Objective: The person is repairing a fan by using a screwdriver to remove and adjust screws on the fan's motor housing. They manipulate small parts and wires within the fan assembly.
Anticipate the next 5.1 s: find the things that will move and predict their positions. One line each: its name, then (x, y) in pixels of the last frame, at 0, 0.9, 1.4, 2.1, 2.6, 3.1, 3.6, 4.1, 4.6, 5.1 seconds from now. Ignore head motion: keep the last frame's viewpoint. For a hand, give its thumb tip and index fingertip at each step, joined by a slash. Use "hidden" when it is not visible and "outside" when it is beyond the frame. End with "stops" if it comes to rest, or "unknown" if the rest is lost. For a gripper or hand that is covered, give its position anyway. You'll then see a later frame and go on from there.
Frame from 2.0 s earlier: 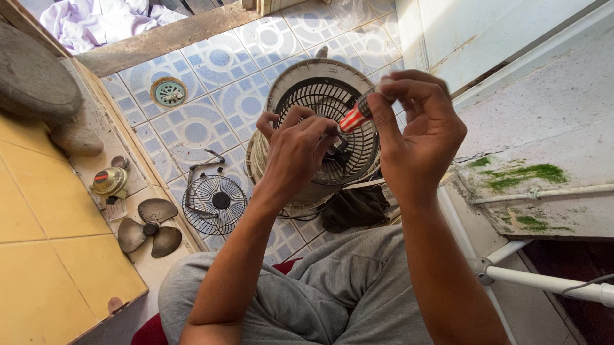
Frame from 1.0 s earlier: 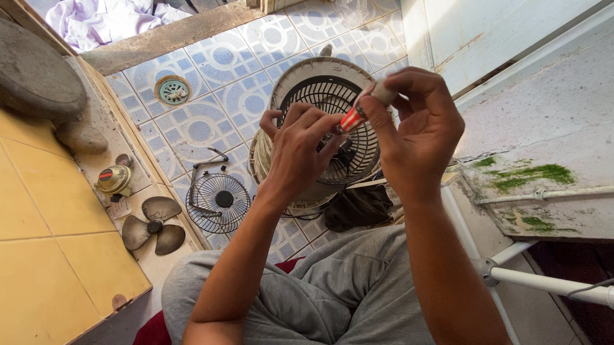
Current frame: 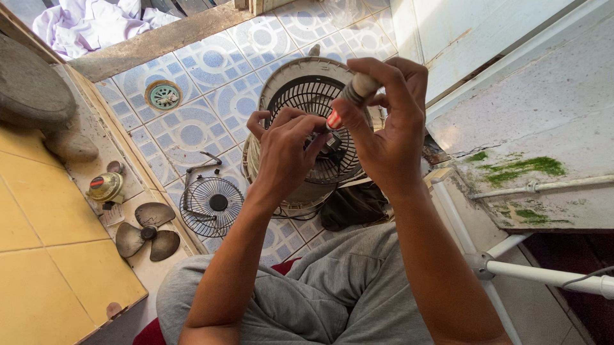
red-handled screwdriver: (342, 111) (342, 108) (342, 112) (344, 108) (344, 110) (342, 117) (339, 111) (388, 95) (426, 109) (395, 132)
left hand: (332, 133)/(329, 125) (324, 139)/(329, 121) (331, 137)/(332, 128) (322, 148)/(322, 132) (323, 143)/(320, 135) (319, 144)/(316, 139) (321, 146)/(311, 145) (322, 148)/(309, 152) (329, 142)/(310, 145) (333, 138)/(313, 128)
right hand: (337, 101)/(352, 67) (350, 93)/(343, 64) (349, 87)/(360, 48) (372, 95)/(362, 64) (358, 92)/(364, 71) (339, 100)/(369, 82) (348, 101)/(368, 73) (418, 74)/(460, 49) (434, 116)/(416, 113) (418, 146)/(395, 140)

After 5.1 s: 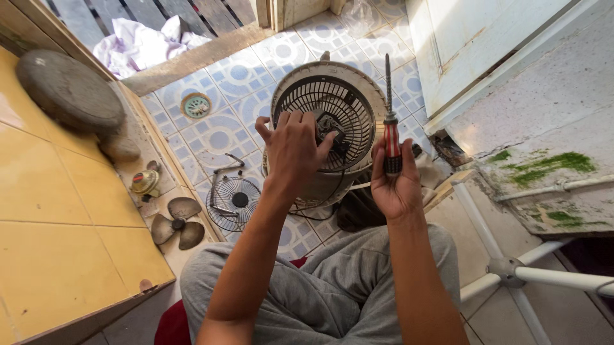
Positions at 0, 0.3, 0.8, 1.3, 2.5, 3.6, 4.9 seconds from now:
red-handled screwdriver: (390, 129) (383, 167) (358, 182) (355, 171) (370, 160) (410, 140) (296, 71)
left hand: (332, 136)/(313, 128) (314, 137)/(328, 129) (313, 124)/(315, 134) (319, 124)/(315, 134) (369, 125)/(373, 116) (321, 129)/(310, 111) (270, 124)/(271, 118)
right hand: (412, 142)/(391, 137) (395, 178)/(383, 156) (362, 192)/(356, 168) (343, 178)/(344, 159) (359, 164)/(347, 163) (391, 145)/(388, 145) (293, 89)/(294, 83)

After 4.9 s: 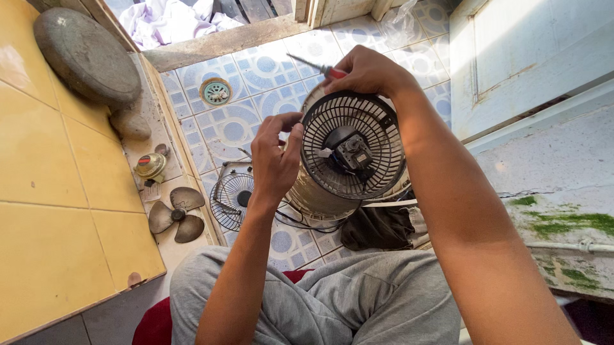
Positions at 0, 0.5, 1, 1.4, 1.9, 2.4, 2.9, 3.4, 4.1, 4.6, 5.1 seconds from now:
red-handled screwdriver: (334, 72) (397, 149) (398, 182) (426, 157) (439, 125) (435, 123) (469, 160) (449, 122) (414, 114) (413, 112) (408, 117)
left hand: (300, 125)/(302, 118) (370, 134)/(368, 109) (378, 151)/(376, 155) (385, 157)/(379, 148) (370, 161)/(357, 128) (370, 160)/(359, 133) (399, 166)/(396, 156) (396, 141)/(402, 129) (376, 141)/(383, 131) (377, 141)/(382, 131) (372, 143)/(373, 136)
right hand: (327, 90)/(329, 84) (396, 165)/(391, 139) (400, 200)/(396, 173) (468, 159)/(457, 149) (475, 111)/(477, 112) (465, 108)/(470, 108) (496, 158)/(498, 147) (442, 115)/(462, 102) (402, 108)/(423, 95) (398, 109)/(422, 92) (392, 119)/(424, 88)

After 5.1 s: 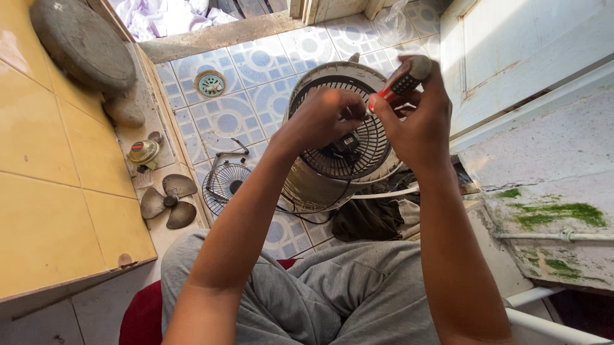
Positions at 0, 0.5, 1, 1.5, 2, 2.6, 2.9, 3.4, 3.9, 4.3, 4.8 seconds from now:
left hand: (358, 124)/(359, 118) (358, 126)/(358, 119) (358, 128)/(357, 120) (359, 126)/(355, 118) (365, 126)/(351, 116) (363, 126)/(352, 113) (369, 117)/(371, 113) (371, 122)/(357, 111) (372, 124)/(345, 111) (361, 119)/(367, 112) (364, 120)/(352, 111)
right hand: (374, 94)/(403, 65) (387, 87)/(403, 70) (390, 77)/(410, 64) (385, 77)/(407, 52) (394, 67)/(400, 48) (407, 69)/(414, 49) (396, 72)/(408, 49) (400, 74)/(412, 54) (389, 72)/(403, 48) (389, 74)/(406, 51) (377, 71)/(401, 65)

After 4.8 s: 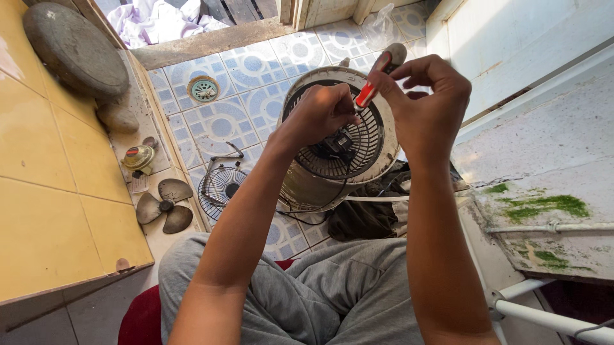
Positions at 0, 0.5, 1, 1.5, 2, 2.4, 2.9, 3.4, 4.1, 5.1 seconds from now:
red-handled screwdriver: (370, 89) (371, 95) (376, 100) (378, 95) (376, 86) (374, 86) (374, 88) (378, 82) stops
left hand: (358, 121)/(346, 112) (360, 127)/(345, 112) (362, 119)/(361, 110) (363, 123)/(359, 103) (368, 121)/(364, 102) (379, 112)/(362, 86) (380, 111)/(362, 85) (377, 115)/(380, 75) (376, 104)/(385, 81) (371, 112)/(379, 82)
right hand: (369, 72)/(392, 66) (377, 80)/(386, 49) (370, 76)/(393, 49) (376, 76)/(395, 50) (386, 68)/(390, 37) (383, 65)/(387, 44) (376, 72)/(390, 49) (393, 59)/(400, 31) (387, 65)/(399, 30) (384, 59)/(387, 32)

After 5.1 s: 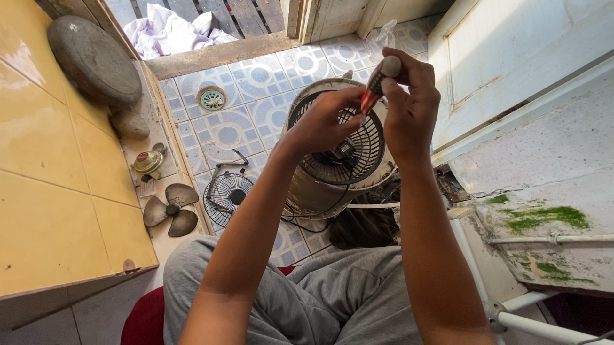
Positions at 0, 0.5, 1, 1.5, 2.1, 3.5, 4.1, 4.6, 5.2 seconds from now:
red-handled screwdriver: (373, 94) (383, 95) (388, 107) (424, 116) (407, 148) (405, 140) (401, 140) (403, 139) (424, 123)
left hand: (370, 123)/(378, 96) (375, 122)/(368, 95) (377, 123)/(374, 99) (345, 138)/(345, 133) (348, 128)/(348, 119) (349, 125)/(340, 123) (295, 72)/(293, 76) (299, 102)/(292, 103) (355, 132)/(339, 101)
right hand: (382, 74)/(385, 50) (373, 81)/(400, 51) (375, 90)/(402, 66) (453, 97)/(450, 102) (438, 139)/(417, 140) (442, 137)/(422, 128) (431, 144)/(419, 137) (432, 146)/(419, 133) (448, 135)/(431, 121)

